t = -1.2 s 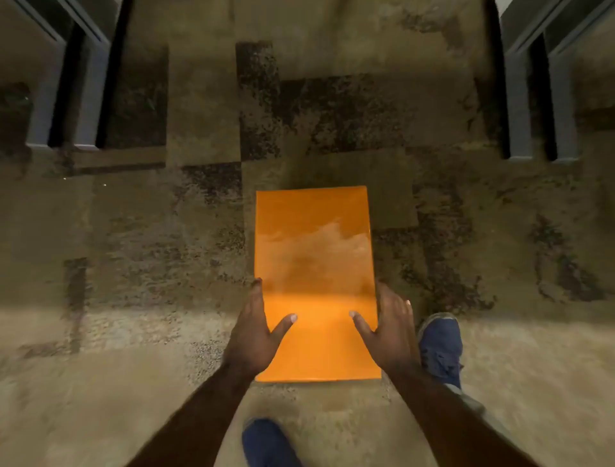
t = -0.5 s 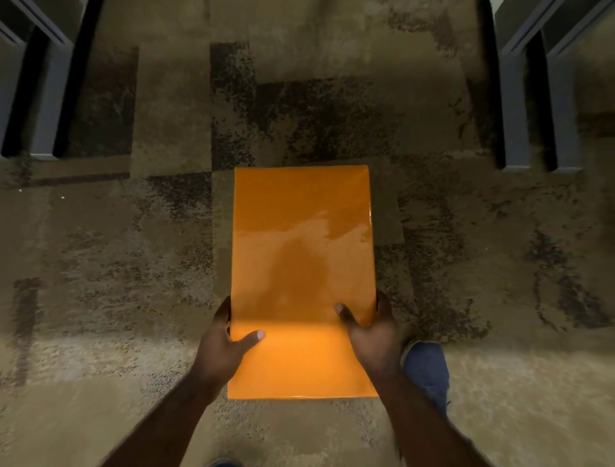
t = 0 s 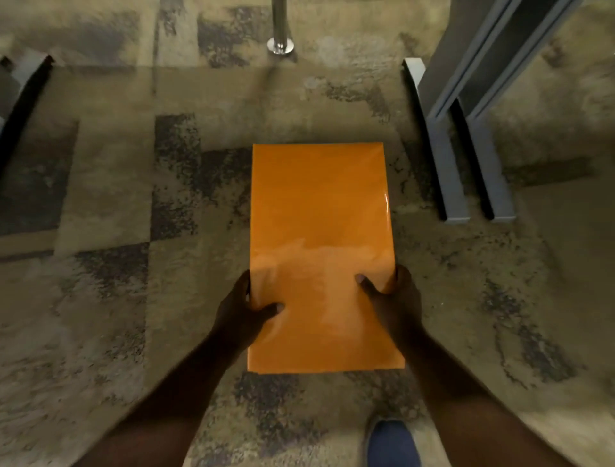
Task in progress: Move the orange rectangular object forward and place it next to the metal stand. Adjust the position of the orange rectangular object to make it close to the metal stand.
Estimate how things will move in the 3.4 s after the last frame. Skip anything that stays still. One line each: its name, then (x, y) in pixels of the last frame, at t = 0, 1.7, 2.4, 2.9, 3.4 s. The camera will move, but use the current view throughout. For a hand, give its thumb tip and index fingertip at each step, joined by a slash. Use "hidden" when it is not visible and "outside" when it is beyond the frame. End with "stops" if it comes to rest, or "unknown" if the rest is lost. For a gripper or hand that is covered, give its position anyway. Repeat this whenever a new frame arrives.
orange rectangular box: (322, 255) (349, 224) (353, 225) (361, 201) (402, 131)
left hand: (283, 301)/(254, 266) (335, 323)/(316, 260) (328, 282)/(280, 241) unknown
right hand: (358, 275)/(384, 261) (364, 319)/(385, 262) (385, 275)/(421, 246) (410, 230)/(412, 228) (445, 164)/(442, 161)

